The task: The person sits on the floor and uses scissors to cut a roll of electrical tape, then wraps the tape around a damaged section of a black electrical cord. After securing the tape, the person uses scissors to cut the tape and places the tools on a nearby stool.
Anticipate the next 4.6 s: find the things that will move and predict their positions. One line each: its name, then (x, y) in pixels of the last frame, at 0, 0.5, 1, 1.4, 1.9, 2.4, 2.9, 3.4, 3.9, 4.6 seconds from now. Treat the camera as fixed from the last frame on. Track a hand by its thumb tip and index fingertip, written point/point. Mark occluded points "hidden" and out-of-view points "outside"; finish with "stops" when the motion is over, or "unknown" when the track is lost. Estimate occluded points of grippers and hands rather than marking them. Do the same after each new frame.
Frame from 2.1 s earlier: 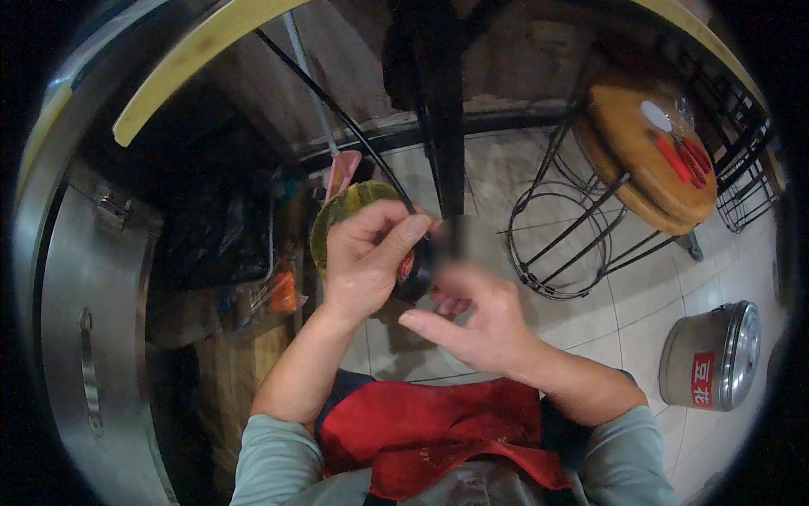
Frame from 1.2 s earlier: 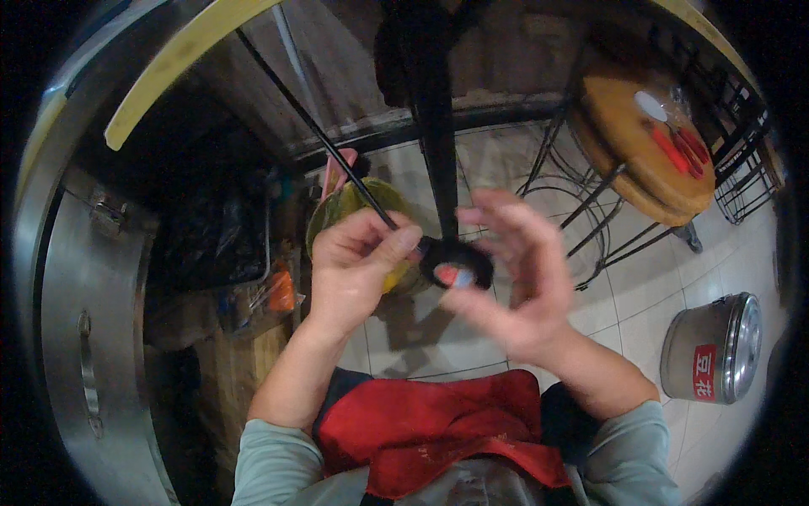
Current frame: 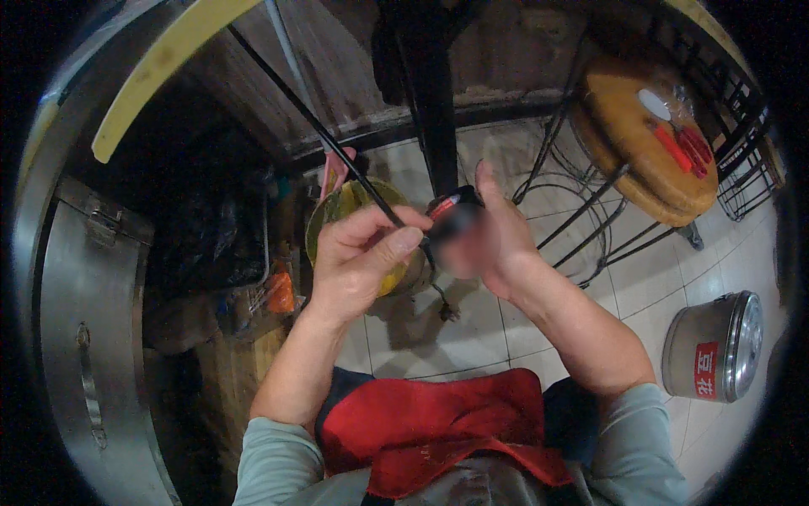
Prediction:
black electrical tape roll: (454, 211) (491, 239) (458, 218) (449, 220) (429, 264) (433, 276) (391, 302) (387, 296) (386, 303) (382, 308)
black electrical cord: (412, 235) (427, 241) (431, 245) (433, 248) (439, 239) (436, 242) (386, 265) (394, 258) (396, 261) (393, 265)
red-handled scissors: (689, 139) (689, 139) (689, 139) (689, 139) (689, 139) (689, 139) (689, 139) (700, 158) (708, 174) (659, 280)
left hand: (415, 236)/(420, 219) (416, 226)/(423, 218) (419, 241)/(426, 218) (431, 293)/(452, 204) (451, 285)/(439, 246) (450, 310)/(424, 247) (398, 344)/(397, 277) (391, 337)/(401, 268) (385, 341)/(400, 270) (374, 344)/(401, 274)
right hand: (486, 171)/(443, 216) (529, 213)/(476, 225) (439, 278)/(435, 265) (455, 272)/(448, 286) (466, 253)/(464, 246) (445, 246)/(446, 239) (661, 129)/(660, 118) (709, 160)/(701, 137) (720, 194)/(707, 159) (662, 303)/(647, 229)

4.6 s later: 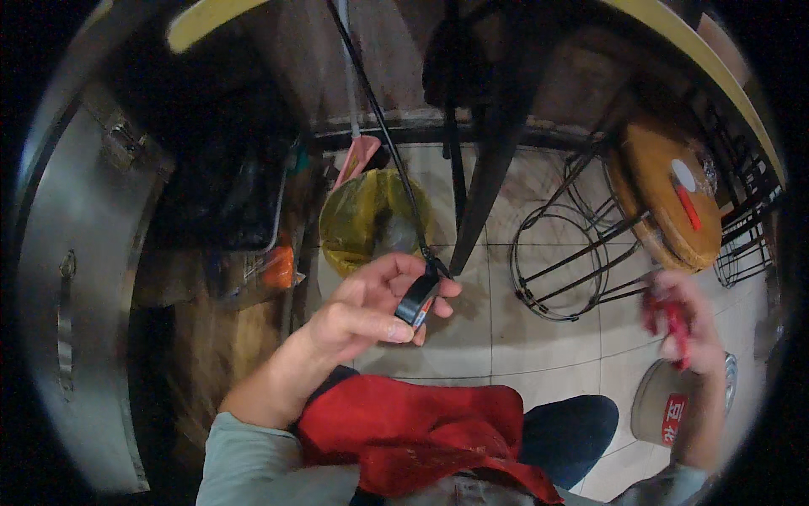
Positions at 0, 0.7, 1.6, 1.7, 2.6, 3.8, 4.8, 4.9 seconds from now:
black electrical tape roll: (418, 300) (396, 323) (396, 329) (391, 330) (656, 177) (657, 168) stops
black electrical cord: (431, 259) (412, 272) (421, 252) (421, 252) hidden (415, 217) (447, 249) (446, 245)
red-handled scissors: (667, 319) (490, 310) (479, 307) (494, 306) (711, 222) stops
left hand: (401, 335)/(434, 270) (368, 357)/(420, 276) (367, 369)/(419, 278) (365, 372)/(417, 282) (660, 211)/(653, 149) (404, 187)/(406, 192) (451, 232)/(436, 249) (450, 231)/(434, 249)
right hand: (664, 341)/(661, 274) (500, 338)/(471, 304) (482, 339)/(457, 305) (498, 333)/(479, 295) (709, 217)/(710, 208) (427, 242)/(421, 238) (462, 266)/(461, 248) (457, 268)/(461, 252)

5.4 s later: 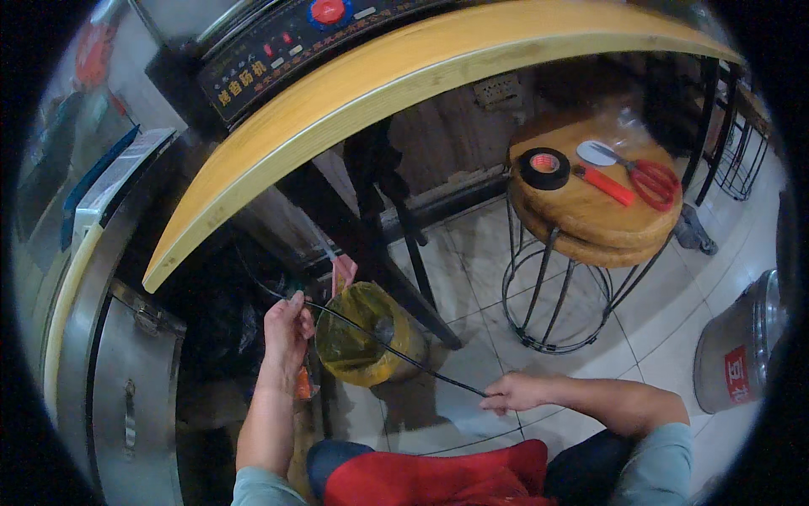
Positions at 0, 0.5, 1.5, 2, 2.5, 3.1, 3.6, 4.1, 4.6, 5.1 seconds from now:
black electrical cord: (404, 357) (448, 350) hidden hidden hidden (481, 119) (513, 97) (512, 98) (514, 97) hidden
clear plastic wrapper: (628, 125) (628, 125) (628, 125) (628, 125) (628, 125) (663, 161) (690, 198) (695, 201) (702, 201) (687, 199)
left hand: (302, 295)/(306, 304) (454, 366)/(451, 335) (278, 250)/(277, 245) (421, 344)/(420, 337) (561, 118)/(544, 108) (494, 104)/(492, 89) (527, 113)/(526, 97) (516, 114)/(514, 97) stops
right hand: (480, 403)/(492, 408) (457, 365)/(447, 358) (504, 129)/(489, 110) (562, 98)/(549, 73) (567, 88)/(556, 58) (637, 138)/(626, 137) (668, 178)/(663, 171) (667, 175)/(663, 167) (674, 174)/(672, 171) (658, 170)/(652, 163)

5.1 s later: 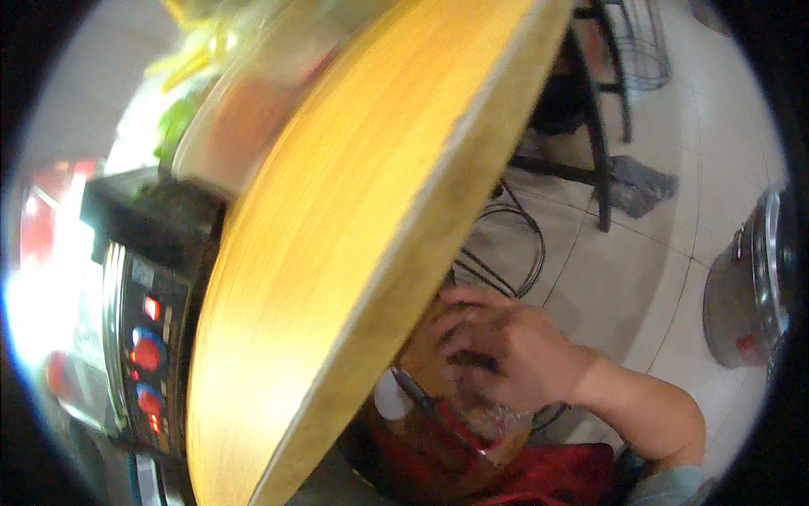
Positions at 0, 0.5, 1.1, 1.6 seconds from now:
clear plastic wrapper: (497, 423) (518, 377) (501, 377) hidden
left hand: (339, 294)/(327, 268) (344, 432)/(316, 399) (375, 465)/(338, 435) (373, 501)/(367, 466)
right hand: (462, 370)/(455, 354) (457, 341)/(449, 319) (495, 393)/(494, 363) (363, 379)/(328, 348)

